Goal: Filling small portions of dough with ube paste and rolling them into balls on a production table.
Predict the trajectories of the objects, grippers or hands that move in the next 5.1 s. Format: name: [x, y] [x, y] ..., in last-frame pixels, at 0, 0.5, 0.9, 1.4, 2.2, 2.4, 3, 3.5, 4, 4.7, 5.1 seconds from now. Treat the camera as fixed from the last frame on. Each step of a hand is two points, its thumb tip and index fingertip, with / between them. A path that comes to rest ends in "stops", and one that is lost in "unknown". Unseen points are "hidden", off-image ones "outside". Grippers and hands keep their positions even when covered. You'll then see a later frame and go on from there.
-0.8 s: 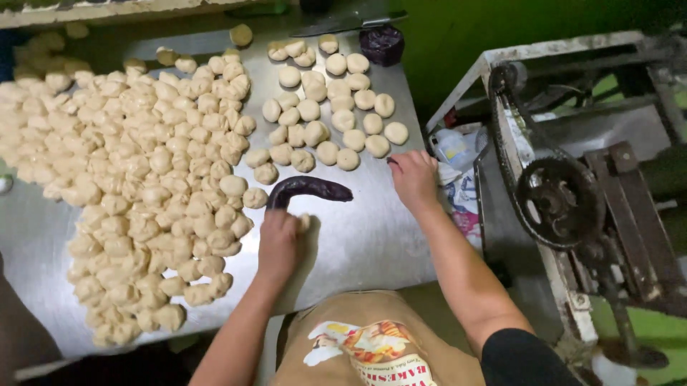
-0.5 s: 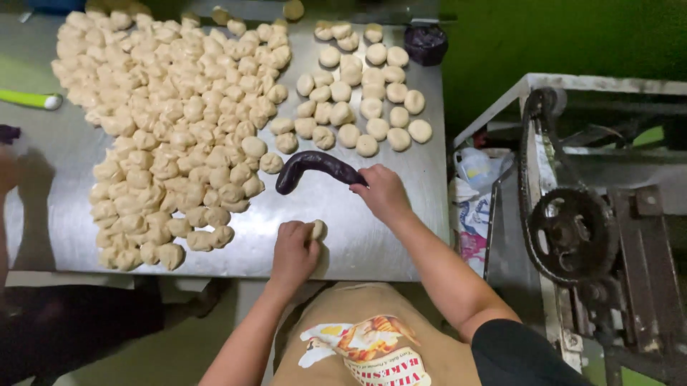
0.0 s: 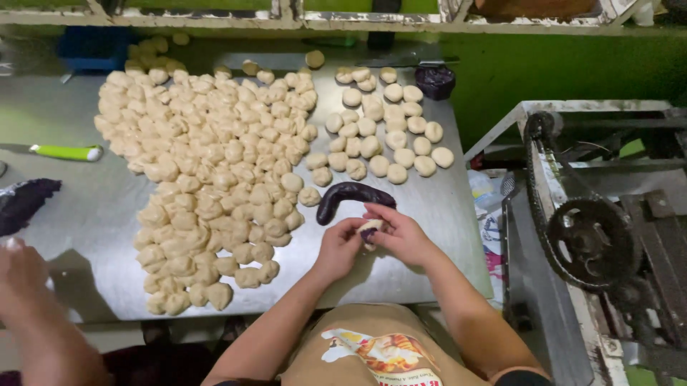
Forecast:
pale dough portion: [371, 228] [365, 244] [380, 262] [366, 268] [351, 264] [365, 264] [336, 175] [324, 95] stops
pale dough portion: hidden hidden hidden hidden hidden hidden hidden hidden [366, 193] [344, 259] [349, 269]
small oblong dough piece: hidden hidden hidden hidden hidden hidden hidden hidden [374, 225] [348, 207] [348, 207]
small bit of ube paste: hidden hidden hidden hidden hidden hidden hidden [431, 215] [377, 196] [350, 263] [352, 267]
left hand: [364, 232]/[369, 222] [360, 241]/[364, 231] [374, 262]/[372, 250] [360, 278]/[357, 265] [356, 269]/[353, 252] [366, 270]/[356, 261] [342, 176]/[333, 162] [323, 109]/[322, 110] [373, 199]/[368, 192] [346, 262]/[341, 250] [349, 268]/[348, 260]
right hand: [370, 237]/[367, 211] [376, 254]/[370, 232] [385, 272]/[376, 250] [374, 272]/[371, 259] [365, 286]/[359, 265] [389, 231]/[393, 215] [403, 200]/[405, 200] [429, 220]/[437, 202] [378, 198]/[366, 188] [368, 243]/[357, 214] [356, 271]/[359, 256]

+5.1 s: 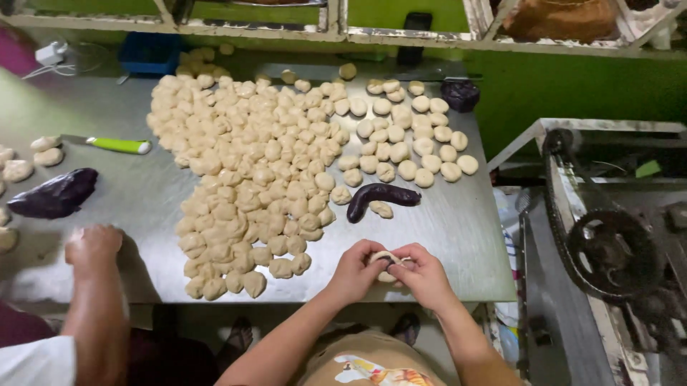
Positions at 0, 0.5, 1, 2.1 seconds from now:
pale dough portion: [385, 264] [413, 268] [408, 262] [412, 268]
left hand: [386, 262]/[386, 254] [412, 276]/[409, 263] [399, 275]/[397, 267] [414, 271]/[403, 262]
right hand: [391, 267]/[393, 253] [417, 277]/[414, 261] [420, 272]/[420, 262] [402, 203]/[405, 189]

